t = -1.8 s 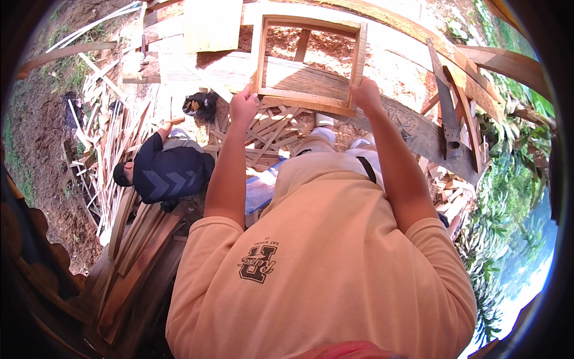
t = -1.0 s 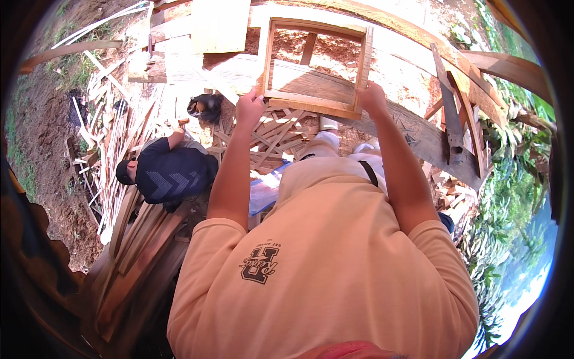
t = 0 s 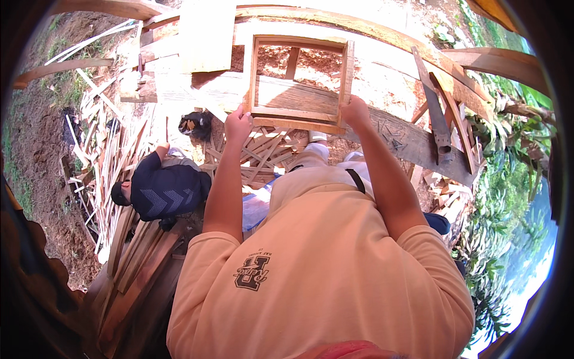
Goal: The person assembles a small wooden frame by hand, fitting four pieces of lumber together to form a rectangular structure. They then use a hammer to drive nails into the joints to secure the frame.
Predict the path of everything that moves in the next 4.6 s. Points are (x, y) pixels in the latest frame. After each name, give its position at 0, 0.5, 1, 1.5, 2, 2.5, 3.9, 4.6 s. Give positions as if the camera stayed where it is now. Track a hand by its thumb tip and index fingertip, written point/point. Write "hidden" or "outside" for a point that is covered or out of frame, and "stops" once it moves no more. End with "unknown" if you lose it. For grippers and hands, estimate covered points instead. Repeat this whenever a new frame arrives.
right hand: (342, 104)/(347, 102) (352, 104)/(355, 97) (353, 105)/(354, 95) (352, 105)/(352, 95) (351, 104)/(351, 94) (349, 106)/(348, 95) (352, 103)/(359, 94) (342, 95)/(352, 85)

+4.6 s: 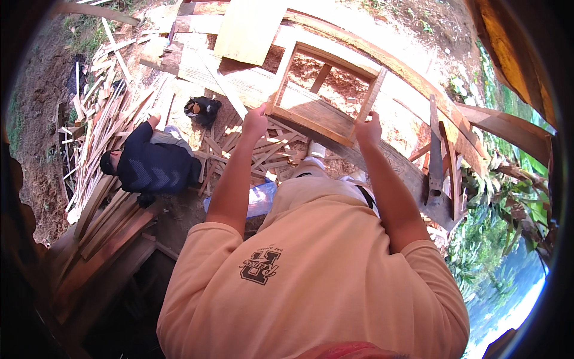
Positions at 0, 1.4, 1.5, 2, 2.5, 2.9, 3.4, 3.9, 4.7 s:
left hand: (261, 117)/(263, 105) (272, 99)/(265, 100) (268, 100)/(261, 99) (345, 89)/(328, 95) (394, 178)/(404, 174) (390, 178)/(392, 174) (375, 174)/(378, 159) (368, 163)/(359, 148) (375, 186)/(363, 172)
right hand: (356, 120)/(368, 114) (350, 124)/(363, 117) (345, 120)/(360, 115) (377, 195)/(380, 195) (315, 243)/(311, 242) (383, 239)/(380, 237) (355, 241)/(351, 242) (384, 239)/(379, 237) (412, 254)/(400, 246)

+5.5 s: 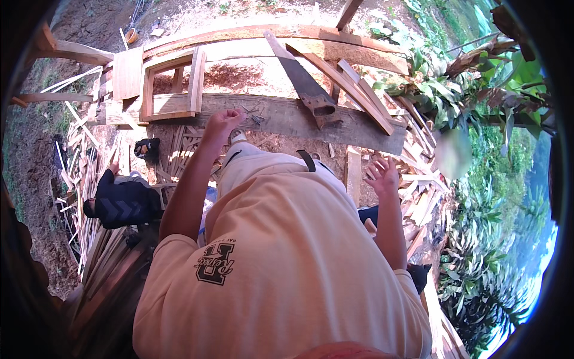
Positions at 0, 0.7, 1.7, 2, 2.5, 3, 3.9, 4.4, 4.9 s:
rectangular wooden frame with a loose corner joint: (172, 86) (172, 86) (172, 86) (172, 86) (172, 86) (172, 86) (175, 89) (169, 86) (148, 109)
claw hammer with green and black handle: hidden hidden (426, 236) (426, 236) (410, 225) (399, 193) (192, 131) (240, 130) (207, 61)
left hand: (241, 118)/(241, 121) (204, 167)/(198, 167) (221, 139)/(215, 140) (215, 146)/(210, 147) (218, 163)/(211, 164) (196, 143)/(194, 144) (216, 64)/(198, 55) (204, 65)/(187, 53) (168, 86)/(168, 70)
right hand: (388, 158)/(374, 161) (369, 171)/(365, 173) (385, 226)/(388, 230) (395, 225)/(393, 233) (407, 226)/(407, 222) (416, 192)/(415, 188) (320, 175)/(322, 176) (336, 171)/(332, 174) (274, 99)/(284, 98)

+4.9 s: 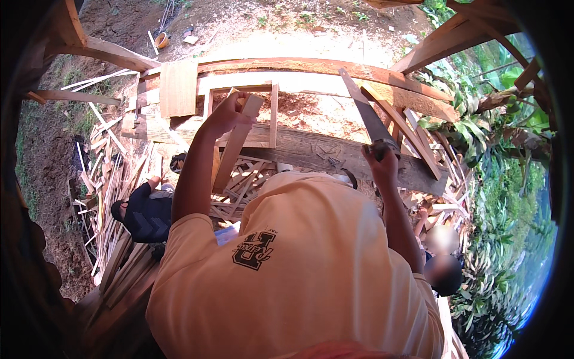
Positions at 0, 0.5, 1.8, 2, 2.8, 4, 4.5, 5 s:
rectangular wooden frame with a loose corner joint: (231, 144) (264, 172) (402, 183) (407, 187) (389, 194) (396, 202) (396, 203) (391, 204)
claw hammer with green and black handle: (380, 150) (317, 140) (460, 215) (461, 215) (457, 222) (442, 208) (443, 209) (475, 217)
left hand: (254, 121)/(248, 98) (287, 158)/(296, 137) (427, 188)/(423, 186) (428, 192)/(424, 187) (430, 191)/(428, 179) (329, 167)/(321, 158) (325, 166)/(323, 162) (349, 152)/(348, 151)
right hand: (364, 152)/(370, 150) (294, 153)/(296, 143) (407, 187)/(412, 176) (409, 188)/(413, 175) (432, 190)/(436, 183) (442, 189)/(446, 197) (442, 190)/(445, 198) (435, 185)/(434, 182)

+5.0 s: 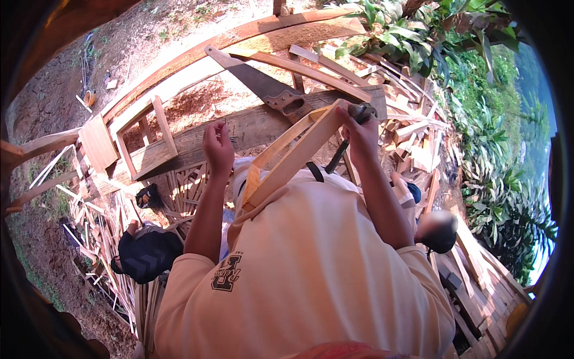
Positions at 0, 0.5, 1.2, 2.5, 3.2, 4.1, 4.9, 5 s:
rectangular wooden frame with a loose corner joint: (289, 160) (301, 143) (306, 134) (302, 146) (307, 149) (312, 145) stops
claw hammer with green and black handle: (346, 141) (342, 136) (333, 131) (339, 133) stops
small metal nail: (218, 133) (319, 103) hidden (326, 93) (335, 100) stops
left hand: (227, 127)/(225, 127) (319, 99)/(323, 99) (311, 114)/(307, 99) (325, 91)/(326, 90) (332, 99)/(334, 94) stops
right hand: (339, 111)/(341, 108) (335, 112)/(334, 109) (323, 123)/(319, 109) (334, 114)/(325, 105) (333, 119)/(328, 102) (331, 113)/(325, 102) stops

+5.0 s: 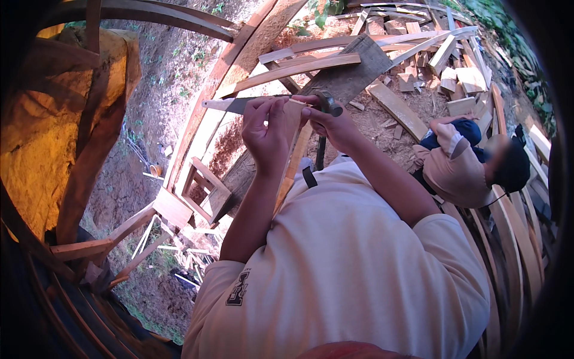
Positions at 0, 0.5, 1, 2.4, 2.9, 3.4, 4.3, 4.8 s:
rectangular wooden frame with a loose corner joint: (291, 154) (291, 156) (290, 155) (293, 152) (292, 147) (290, 140) (287, 148) (283, 147)
claw hammer with green and black handle: (324, 127) (323, 127) (322, 126) (326, 124) (349, 114) (352, 99) (328, 96) (321, 104)
small metal nail: (293, 103) (296, 103) (296, 103) hidden hidden (294, 92) (300, 86) hidden
left hand: (281, 102)/(282, 99) (285, 103)/(285, 101) (285, 102)/(286, 100) (292, 101)/(292, 101) (291, 95)/(288, 95) (296, 91)/(292, 89) (302, 89)/(297, 83) (300, 90)/(297, 91)
right hand: (303, 111)/(296, 100) (302, 112)/(295, 102) (302, 112)/(296, 100) (304, 118)/(298, 96) (345, 113)/(342, 113) (372, 136)/(366, 104) (354, 147)/(341, 108) (353, 142)/(342, 110)

